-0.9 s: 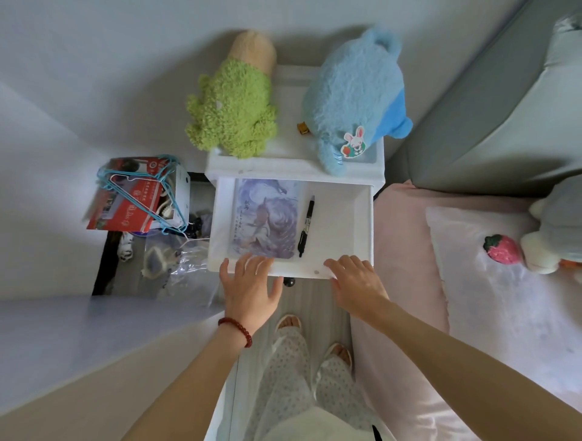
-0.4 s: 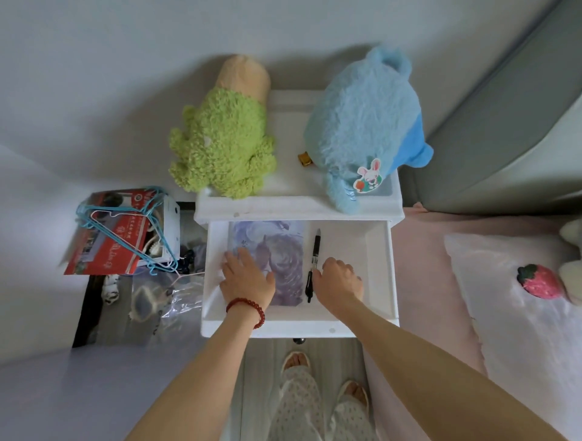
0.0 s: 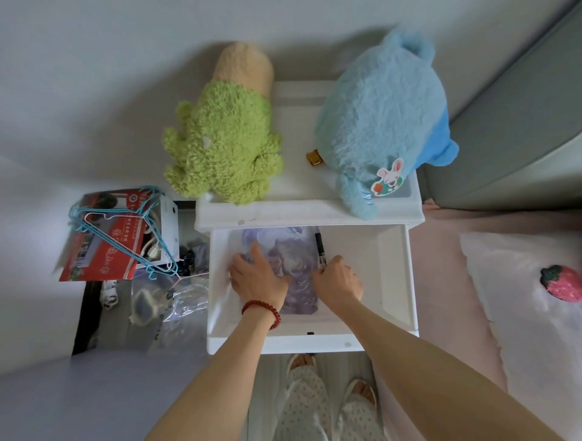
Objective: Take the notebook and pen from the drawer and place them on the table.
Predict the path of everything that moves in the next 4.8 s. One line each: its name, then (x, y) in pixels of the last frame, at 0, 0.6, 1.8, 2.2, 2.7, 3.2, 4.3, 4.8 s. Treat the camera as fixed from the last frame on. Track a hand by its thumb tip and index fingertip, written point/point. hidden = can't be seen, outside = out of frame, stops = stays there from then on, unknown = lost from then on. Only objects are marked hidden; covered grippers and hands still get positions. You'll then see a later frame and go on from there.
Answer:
purple patterned notebook: (284, 266) (305, 288) (190, 329) (139, 294) (138, 250) (317, 287) hidden hidden
black pen: (322, 259) (346, 273) (154, 339) (129, 326) (130, 287) (269, 314) hidden hidden
white plastic drawer: (311, 287) (311, 287) (315, 289) (314, 275) (303, 241) hidden hidden hidden
left hand: (290, 273)/(253, 243) (277, 278)/(279, 283) (167, 330)/(140, 311) (144, 326)/(107, 308) (144, 281)/(113, 267) (266, 271)/(263, 288) unknown
right hand: (325, 270)/(330, 269) (361, 281)/(363, 285) (350, 358)/(331, 321) (347, 349)/(292, 337) (321, 251)/(283, 232) (373, 290)/(373, 270) unknown

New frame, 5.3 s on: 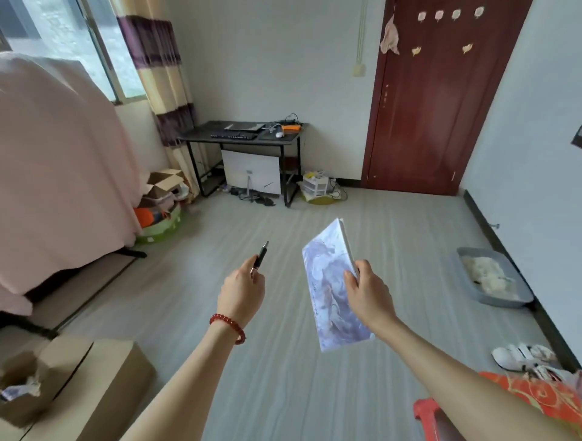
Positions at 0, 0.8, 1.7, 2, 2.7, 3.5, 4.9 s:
purple patterned notebook: (335, 286) (252, 152) (208, 128) (208, 122) (196, 128) (194, 133) (194, 133)
black pen: (258, 261) (219, 145) (185, 123) (188, 119) (184, 124) (192, 131) (201, 135)
left hand: (251, 269)/(258, 251) (218, 147)/(218, 146) (184, 124)/(185, 125) (188, 120)/(189, 120) (183, 124)/(184, 126) (188, 131)/(191, 131) (195, 136)/(198, 131)
right hand: (349, 269)/(355, 275) (258, 145)/(259, 147) (210, 123)/(212, 124) (211, 118)/(212, 119) (201, 127)/(202, 127) (196, 136)/(198, 133) (204, 132)/(205, 134)

